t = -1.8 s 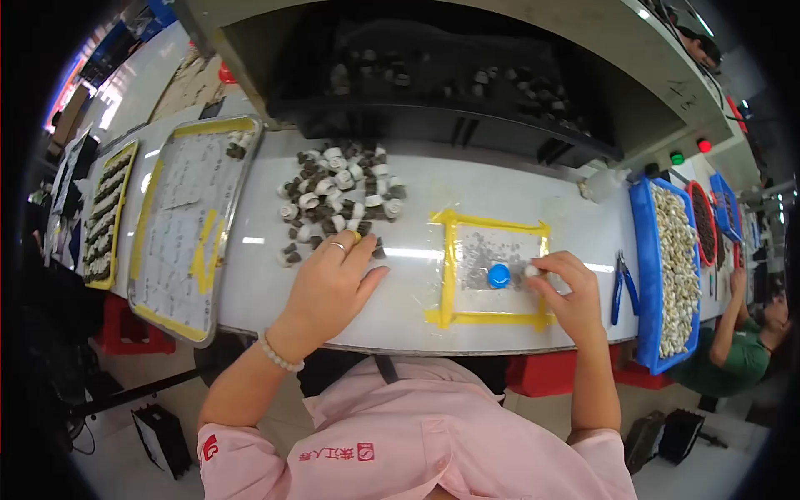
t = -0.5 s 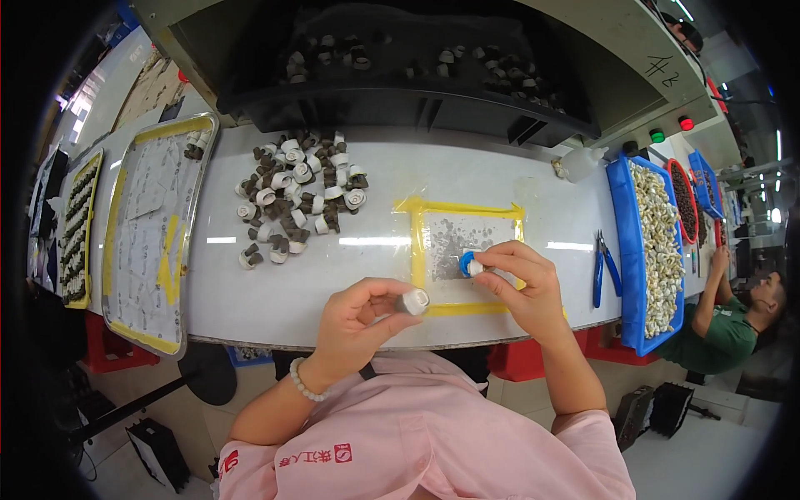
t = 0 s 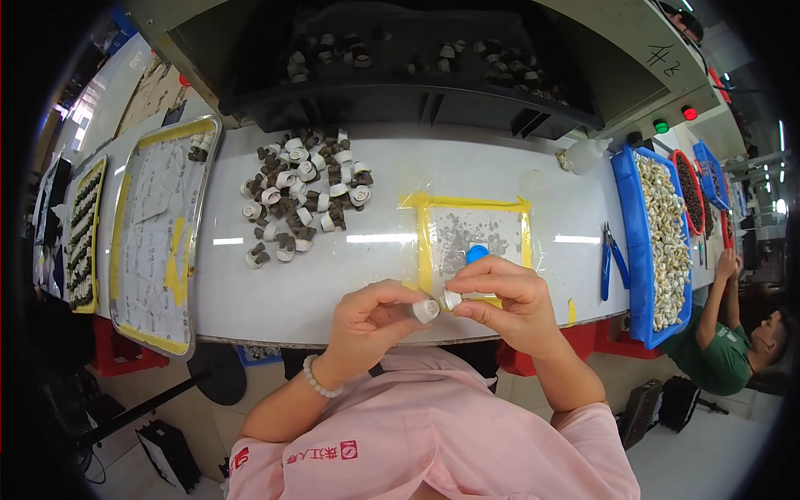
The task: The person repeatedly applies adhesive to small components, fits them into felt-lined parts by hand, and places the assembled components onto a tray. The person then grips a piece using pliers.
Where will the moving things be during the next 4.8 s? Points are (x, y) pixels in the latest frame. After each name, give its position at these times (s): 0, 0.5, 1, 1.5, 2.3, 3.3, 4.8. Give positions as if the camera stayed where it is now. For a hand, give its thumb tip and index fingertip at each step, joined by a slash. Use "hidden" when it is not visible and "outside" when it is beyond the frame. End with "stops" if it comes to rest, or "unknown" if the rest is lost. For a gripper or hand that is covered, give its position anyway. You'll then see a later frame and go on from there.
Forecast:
translucent glue bottle: (585, 155) (585, 155) (585, 155) (589, 157) (524, 274) (527, 271) (602, 168)
white and dark figurine base: (424, 310) (428, 312) (426, 298) (393, 278) (384, 282) (384, 281) (392, 282)
white and gold figurine top: (452, 300) (441, 306) (443, 295) (407, 263) (397, 263) (397, 263) (410, 272)
left hand: (418, 324)/(423, 297) (417, 327)/(426, 301) (419, 315)/(423, 283) (376, 276)/(390, 259) (363, 276)/(383, 258) (362, 277)/(382, 259) (371, 277)/(394, 269)
right hand: (455, 316)/(449, 288) (447, 322)/(437, 298) (450, 308)/(440, 281) (580, 157)/(598, 144) (515, 291)/(525, 265) (520, 288)/(536, 265) (437, 291)/(423, 254)

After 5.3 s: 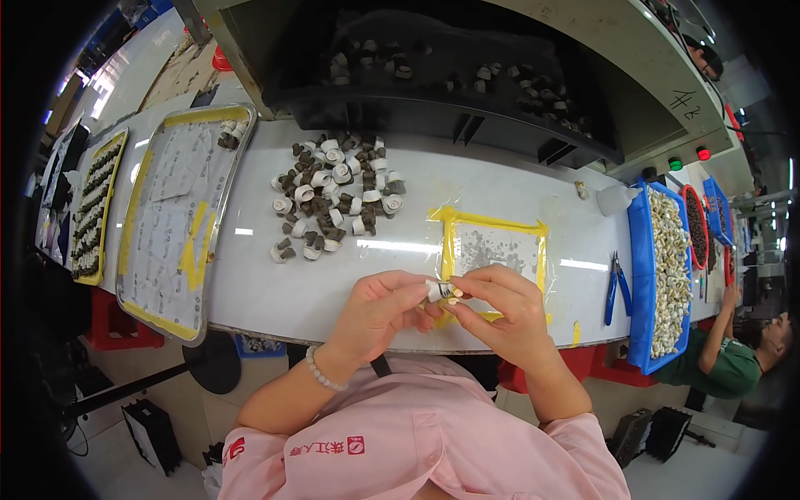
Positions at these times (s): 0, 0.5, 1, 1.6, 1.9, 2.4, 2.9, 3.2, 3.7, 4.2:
white and dark figurine base: (431, 291) (433, 296) (363, 277) (212, 138) (216, 135) (209, 141) stops
white and gold figurine top: (448, 291) (450, 296) (386, 269) (218, 129) (222, 125) (215, 130) stops
white and gold figurine top: (581, 190) (581, 190) (584, 195) (564, 251) (542, 276) (542, 279) (505, 275) (498, 274) (506, 274) (489, 294)
white and dark figurine base: hidden hidden hidden hidden hidden hidden (408, 269) (409, 268) (443, 299) (454, 302)
left hand: (417, 287)/(434, 283) (421, 290)/(439, 288) (362, 289)/(357, 259) (212, 147)/(208, 128) (215, 156)/(213, 130) (362, 246)/(359, 223) (398, 284)/(407, 258) (408, 280)/(410, 253) (434, 314)/(439, 285) (440, 313)/(447, 289)
right hand: (453, 306)/(456, 282) (453, 309)/(456, 291) (576, 201)/(579, 184) (557, 260)/(556, 244) (539, 286)/(546, 276) (542, 291)/(545, 274) (509, 285)/(508, 271) (503, 283)/(499, 269) (510, 284)/(508, 265) (491, 304)/(487, 282)

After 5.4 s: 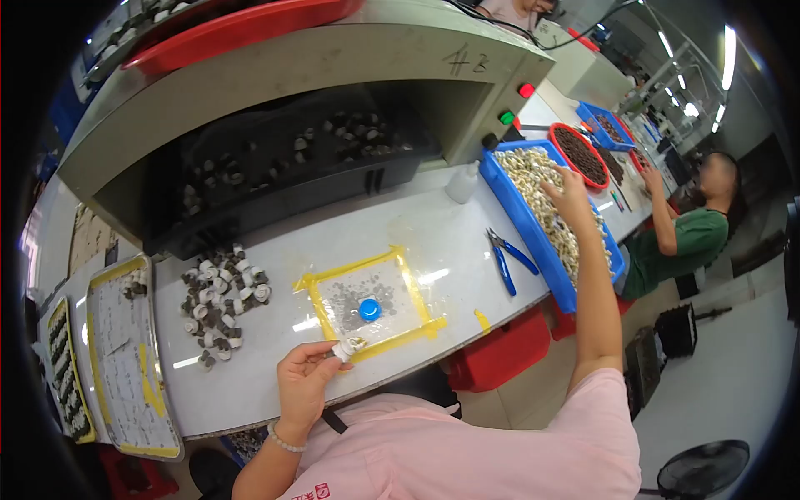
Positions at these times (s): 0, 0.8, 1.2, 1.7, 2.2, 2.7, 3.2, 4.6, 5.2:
white and gold figurine top: (355, 344) (130, 273) stops
white and dark figurine base: (341, 352) (128, 285) stops
handful of white and gold figurine tops: hidden hidden hidden (557, 171) (439, 233) (431, 253) (409, 251) stops
white and gold figurine top: hidden hidden hidden hidden hidden (375, 246) (385, 247) (385, 309) (381, 308)
white and dark figurine base: hidden hidden hidden hidden hidden hidden (231, 346) (327, 357) (348, 347)
left hand: (334, 361)/(333, 344) (134, 283)/(128, 277) (197, 340)/(191, 329) (268, 378)/(264, 375) (283, 381)/(275, 372) (305, 416)/(295, 401) (247, 359)/(225, 343) (320, 369)/(323, 340) (342, 359)/(343, 337)
right hand: (543, 186)/(557, 170) (551, 191)/(565, 184) (553, 194)/(564, 184) (542, 176)/(546, 166) (450, 247)/(447, 226) (442, 253)/(431, 225) (399, 251)/(388, 243) (396, 318)/(388, 306) (394, 314)/(384, 302)

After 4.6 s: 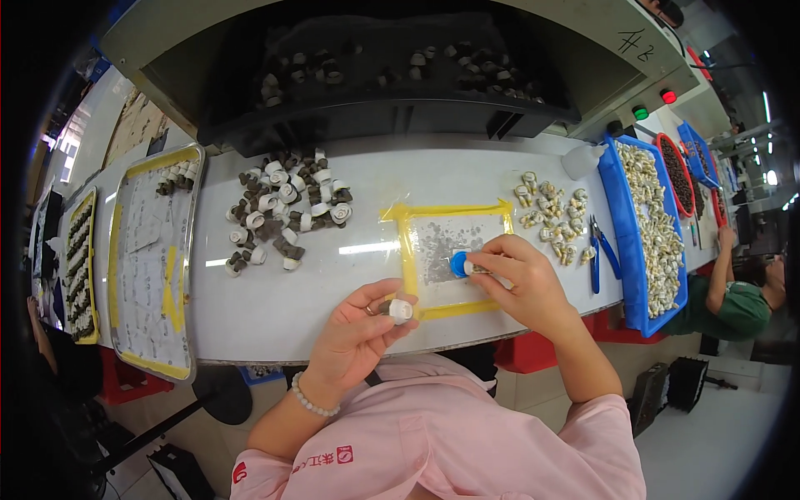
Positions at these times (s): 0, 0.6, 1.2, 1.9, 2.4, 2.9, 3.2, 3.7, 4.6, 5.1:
white and gold figurine top: (471, 266) (468, 264) (446, 301) (436, 307) (147, 201) (161, 180) stops
white and dark figurine base: (396, 309) (423, 302) (430, 305) (415, 311) (140, 215) (159, 191) stops
white and gold figurine top: hidden hidden hidden hidden (526, 213) (508, 250) (510, 250) (477, 264) (472, 262) (431, 308)
white and dark figurine base: hidden hidden hidden hidden hidden hidden (295, 253) (336, 294) (367, 308) (400, 321)
left hand: (382, 320)/(394, 286) (410, 313)/(416, 286) (418, 315)/(422, 294) (408, 321)/(407, 298) (147, 213)/(139, 208) (166, 203)/(157, 188) (304, 275)/(290, 253) (341, 307)/(322, 281) (374, 323)/(365, 298) (410, 338)/(397, 310)
right hand: (479, 279)/(474, 263) (477, 274)/(472, 257) (456, 316)/(445, 287) (492, 272)/(491, 253) (531, 221)/(532, 208) (521, 259)/(516, 240) (520, 257)/(518, 239) (482, 274)/(479, 259) (480, 270)/(472, 253) (445, 316)/(430, 294)

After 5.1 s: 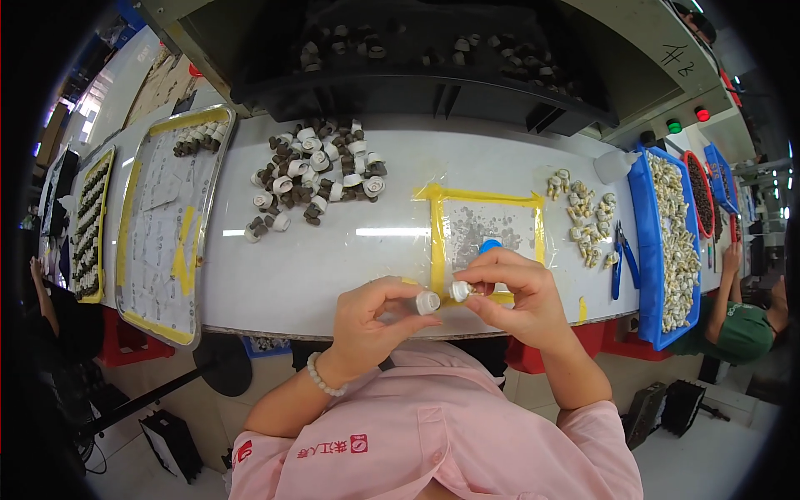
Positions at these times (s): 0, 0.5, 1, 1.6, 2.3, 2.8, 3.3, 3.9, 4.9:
white and gold figurine top: (464, 290) (445, 304) (453, 308) (155, 155) (175, 144) stops
white and dark figurine base: (425, 302) (431, 306) (430, 312) (149, 169) (171, 153) stops
white and gold figurine top: hidden hidden hidden (563, 200) (542, 239) (509, 252) (494, 252) (491, 265) (452, 298)
white and dark figurine base: hidden hidden hidden hidden hidden (352, 240) (353, 261) (424, 289) (441, 302)
left hand: (432, 322)/(421, 292) (436, 324)/(426, 296) (417, 325)/(419, 300) (162, 163)/(155, 158) (289, 225)/(275, 197) (352, 264)/(346, 253) (363, 275)/(355, 252) (418, 306)/(417, 278) (435, 316)/(435, 289)
right hand: (471, 302)/(459, 277) (455, 316)/(444, 296) (488, 289)/(478, 265) (559, 202)/(556, 186) (546, 250)/(547, 231) (515, 261)/(514, 244) (503, 259)/(500, 249) (496, 277)/(489, 253) (463, 309)/(450, 283)

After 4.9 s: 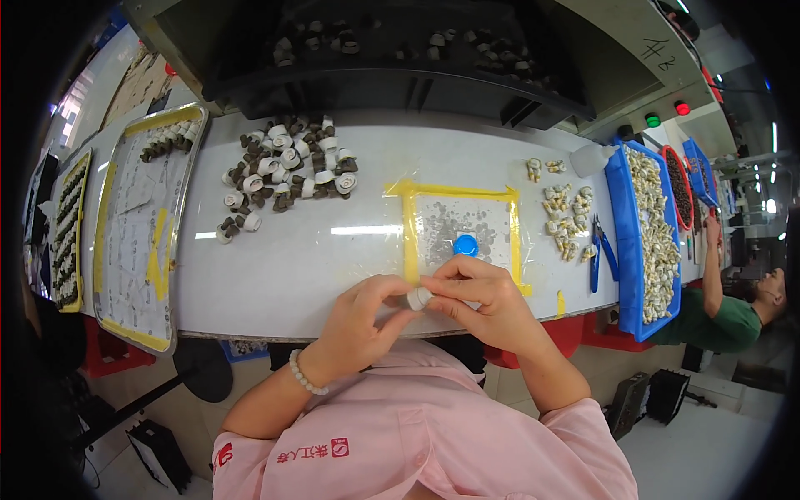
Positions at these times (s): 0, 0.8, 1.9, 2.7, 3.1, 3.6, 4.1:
white and gold figurine top: (425, 295) (363, 252) (139, 148) stops
white and dark figurine base: (414, 300) (367, 272) (138, 159) (138, 152) stops
white and gold figurine top: hidden (514, 210) (506, 234) (510, 230) (502, 228) (487, 243) (468, 248)
white and dark figurine base: (226, 231) (226, 231) (226, 231) (234, 235) (304, 268) (349, 270) (379, 286)
left hand: (409, 314)/(407, 286) (359, 281)/(365, 235) (137, 163)/(133, 146) (241, 250)/(228, 225) (286, 279)/(295, 236) (316, 257)/(346, 249) (352, 272)/(374, 262)
right hand: (437, 307)/(422, 280) (521, 220)/(518, 202) (512, 245)/(510, 226) (511, 241)/(515, 222) (509, 241)/(510, 220) (492, 254)/(491, 232) (478, 257)/(473, 242)

